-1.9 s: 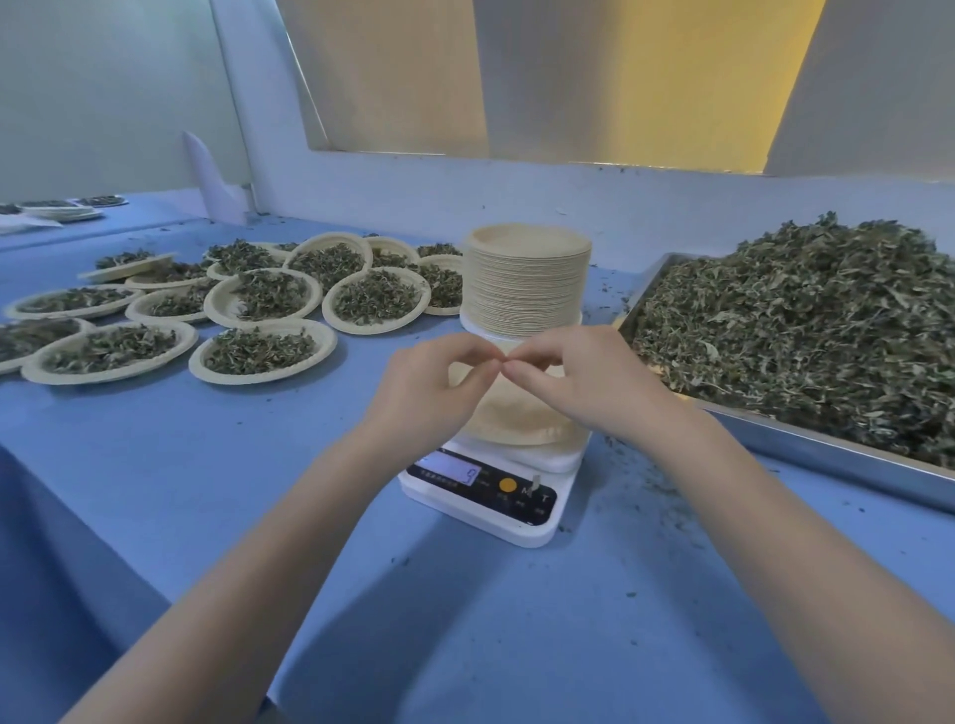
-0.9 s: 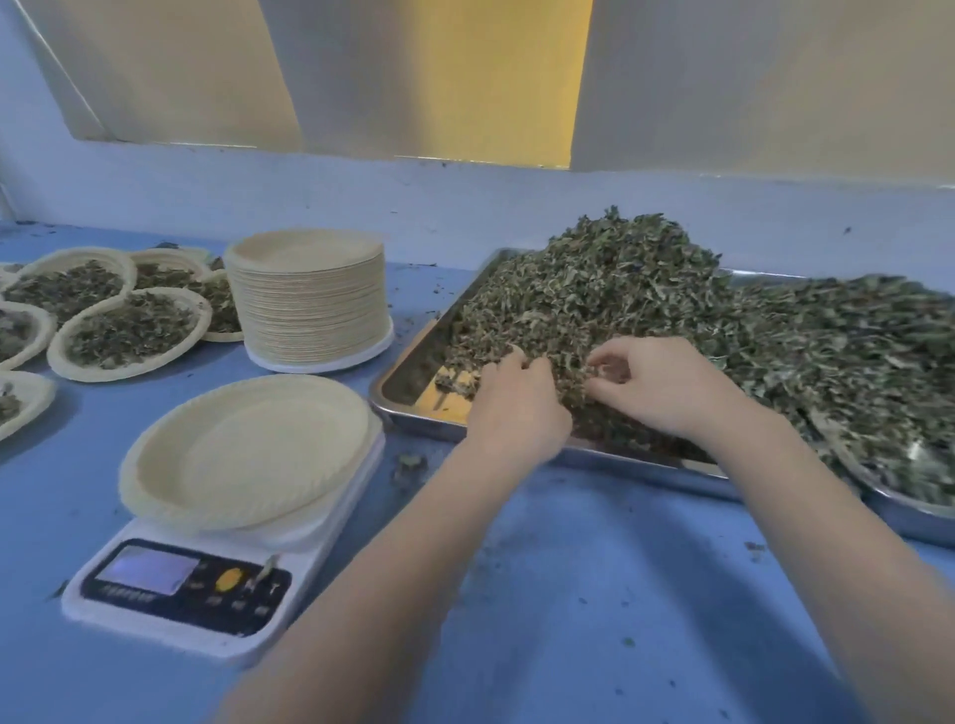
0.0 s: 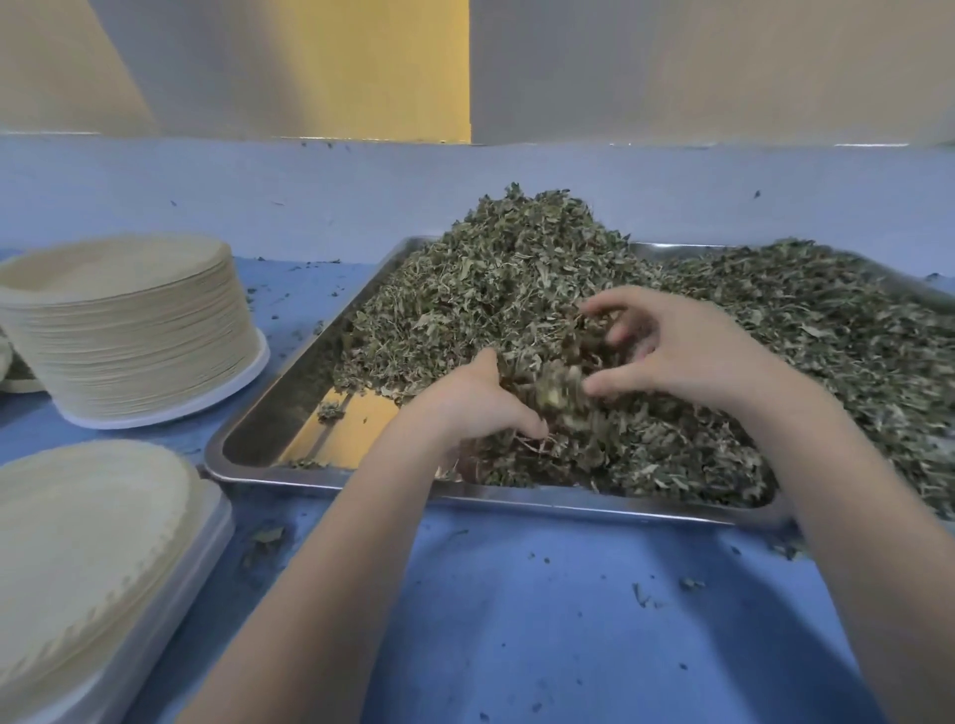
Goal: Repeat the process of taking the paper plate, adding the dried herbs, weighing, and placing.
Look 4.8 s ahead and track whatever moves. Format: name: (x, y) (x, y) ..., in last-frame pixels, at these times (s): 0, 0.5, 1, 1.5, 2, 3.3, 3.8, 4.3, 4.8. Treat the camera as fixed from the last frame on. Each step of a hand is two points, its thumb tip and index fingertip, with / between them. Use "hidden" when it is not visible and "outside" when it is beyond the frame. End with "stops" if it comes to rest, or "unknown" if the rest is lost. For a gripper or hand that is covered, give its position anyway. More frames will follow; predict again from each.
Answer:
handful of dried herbs: (555, 388) (538, 349) (499, 366) (434, 317) (54, 450) (8, 562) stops
left hand: (544, 431)/(496, 349) (533, 411)/(519, 338) (496, 432)/(492, 348) (401, 345)/(412, 289) outside/(13, 434) outside outside outside outside
right hand: (571, 392)/(566, 309) (536, 398)/(532, 302) (491, 403)/(470, 336) (428, 337)/(416, 283) outside outside outside outside outside

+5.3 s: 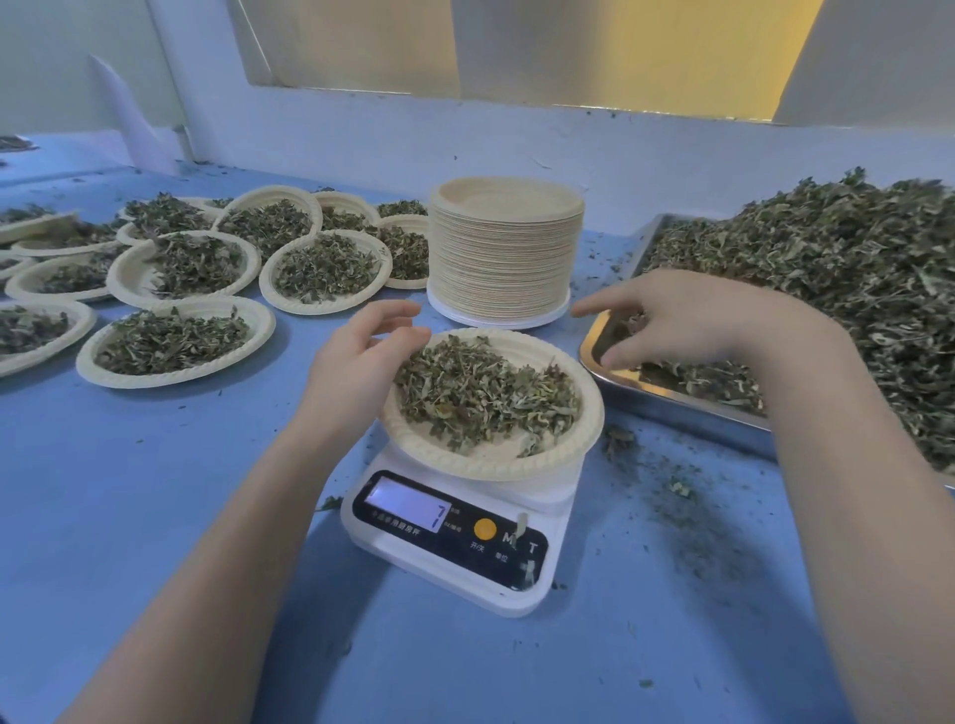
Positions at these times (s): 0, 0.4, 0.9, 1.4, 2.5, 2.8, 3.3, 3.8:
paper plate: (492, 406) (494, 406) (370, 352) (317, 371) (326, 249) (328, 237) (320, 246) (320, 246)
handful of dried herbs: (485, 393) (488, 393) (368, 344) (316, 365) (326, 247) (331, 234) (317, 245) (317, 245)
left hand: (426, 324)/(428, 302) (431, 321)/(425, 303) (304, 276)/(303, 279) (325, 415)/(234, 331) (349, 284)/(251, 220) (353, 258)/(276, 186) (481, 191)/(447, 166) (449, 195)/(438, 201)
right hand: (593, 368)/(557, 310) (588, 475)/(530, 319) (451, 409)/(409, 272) (392, 387)/(378, 314) (365, 254)/(377, 222) (353, 240)/(360, 201) (538, 180)/(537, 168) (565, 200)/(574, 196)

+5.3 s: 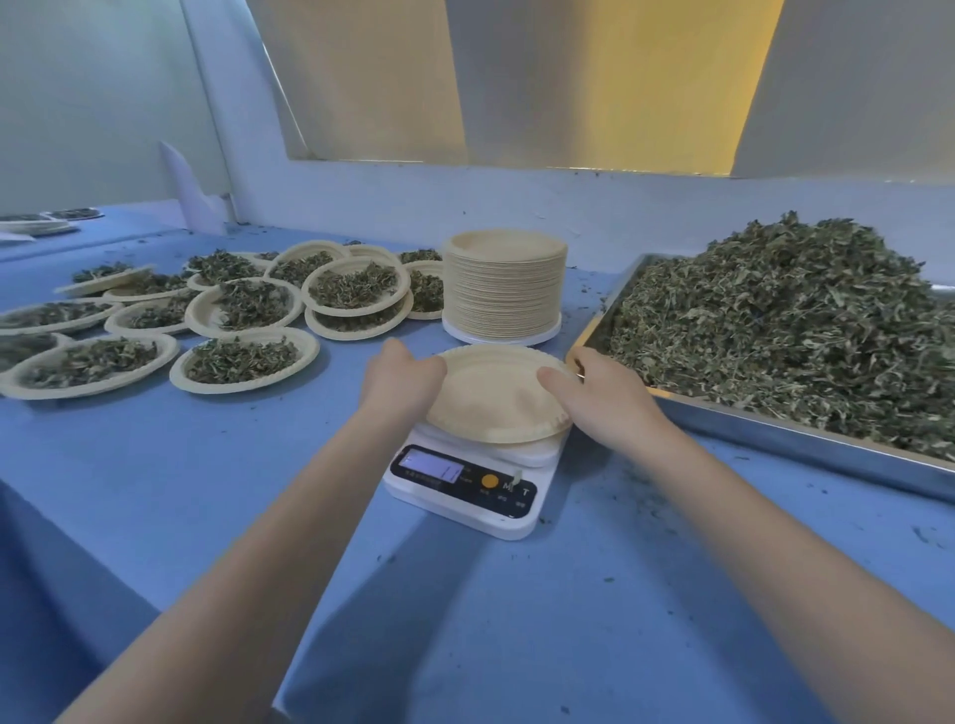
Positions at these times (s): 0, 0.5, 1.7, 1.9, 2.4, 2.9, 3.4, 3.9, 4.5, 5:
handful of dried herbs: hidden hidden hidden hidden hidden hidden (736, 372) (749, 316) (508, 336) (488, 380)
left hand: (432, 358)/(411, 344) (444, 350)/(410, 316) (456, 333)/(435, 302) (447, 323)/(424, 292) (610, 326)/(620, 305) (667, 372)/(646, 351) (707, 417)/(703, 348) (717, 361)/(711, 321) (507, 380)/(503, 360) (518, 320)/(523, 288)
right hand: (542, 366)/(569, 385) (525, 356)/(545, 329) (512, 493)/(501, 345) (500, 475)/(503, 332) (627, 354)/(643, 326) (751, 428)/(815, 416) (717, 419)/(704, 335) (712, 357)/(727, 334) (509, 369)/(505, 350) (502, 326)/(498, 311)

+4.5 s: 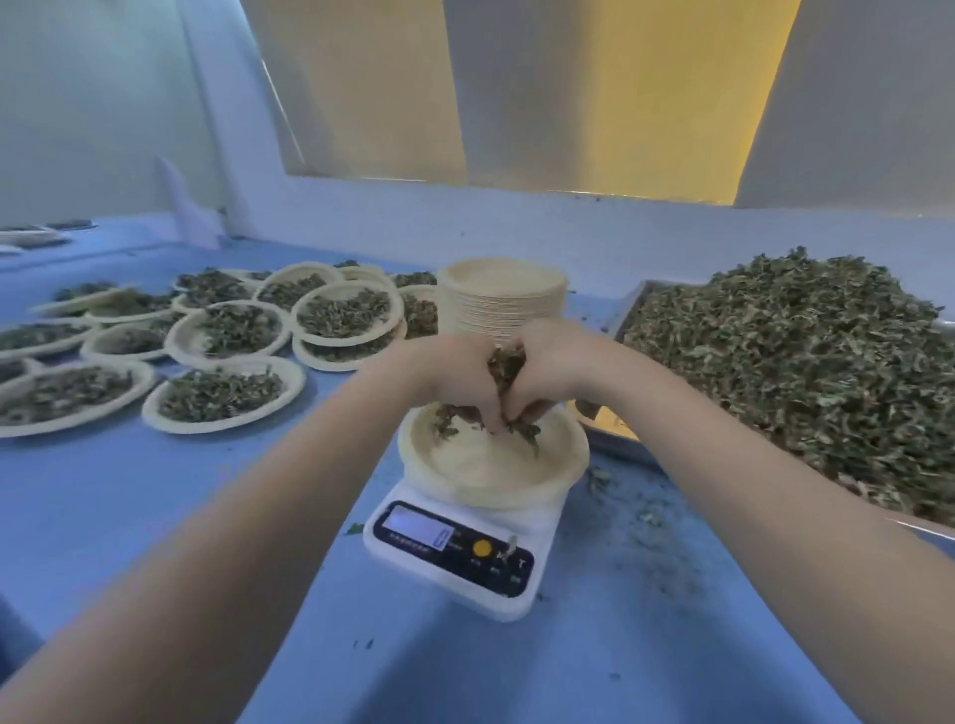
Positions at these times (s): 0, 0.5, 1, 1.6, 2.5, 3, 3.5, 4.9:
handful of dried herbs: (501, 391) (480, 440) stops
left hand: (500, 433)/(496, 407) (512, 369)/(518, 332) (506, 387)/(517, 361) (481, 335)/(518, 331) (417, 352)/(440, 336) (416, 374)/(430, 365) (409, 376)/(423, 370) (410, 379)/(425, 373)
right hand: (502, 419)/(499, 395) (495, 374)/(492, 355) (486, 385)/(490, 382) (457, 424)/(465, 398) (546, 361)/(546, 359) (463, 389)/(471, 375) (445, 445)/(446, 416) (603, 343)/(603, 324)

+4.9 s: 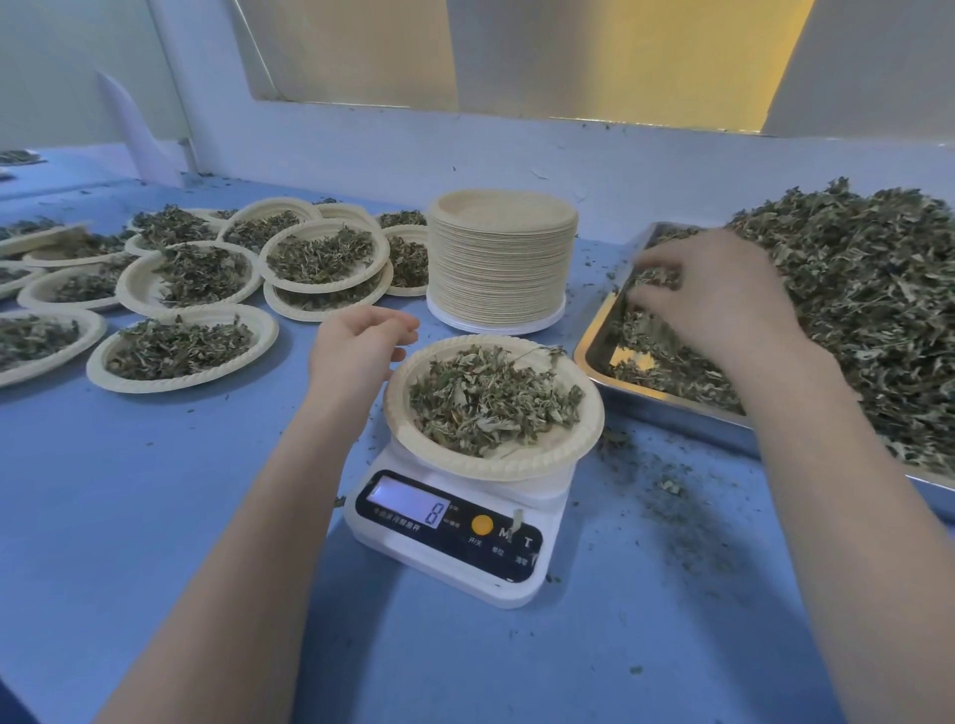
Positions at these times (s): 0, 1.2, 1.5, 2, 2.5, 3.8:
paper plate: (494, 408) (494, 408) (494, 408) (494, 408) (452, 381) (491, 409)
handful of dried herbs: (489, 399) (489, 399) (489, 399) (489, 399) (443, 377) (487, 402)
left hand: (401, 329)/(417, 321) (398, 329)/(416, 323) (397, 330)/(415, 323) (405, 340)/(424, 331) (384, 331)/(392, 339) (388, 330)/(388, 336)
right hand: (626, 286)/(626, 264) (518, 298)/(518, 268) (515, 302)/(512, 276) (583, 405)/(552, 318) (518, 457)/(485, 283) (620, 346)/(619, 350)

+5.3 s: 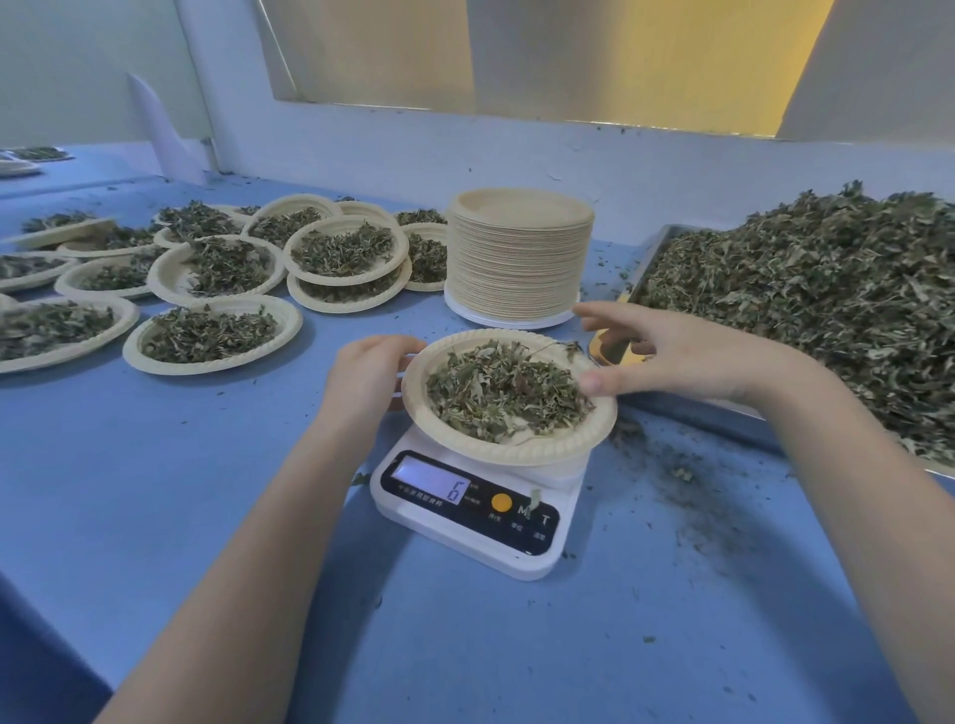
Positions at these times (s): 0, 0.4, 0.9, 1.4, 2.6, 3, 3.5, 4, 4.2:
pinch of dried herbs: hidden hidden hidden hidden (650, 365) (640, 339) hidden hidden hidden
right hand: (575, 381)/(561, 304) (623, 375)/(615, 354) (610, 309)/(607, 296) (580, 316)/(566, 301) (672, 382)/(654, 386) (638, 343)/(637, 334) (611, 308)/(603, 292) (616, 369)/(623, 335) (618, 365)/(631, 358)

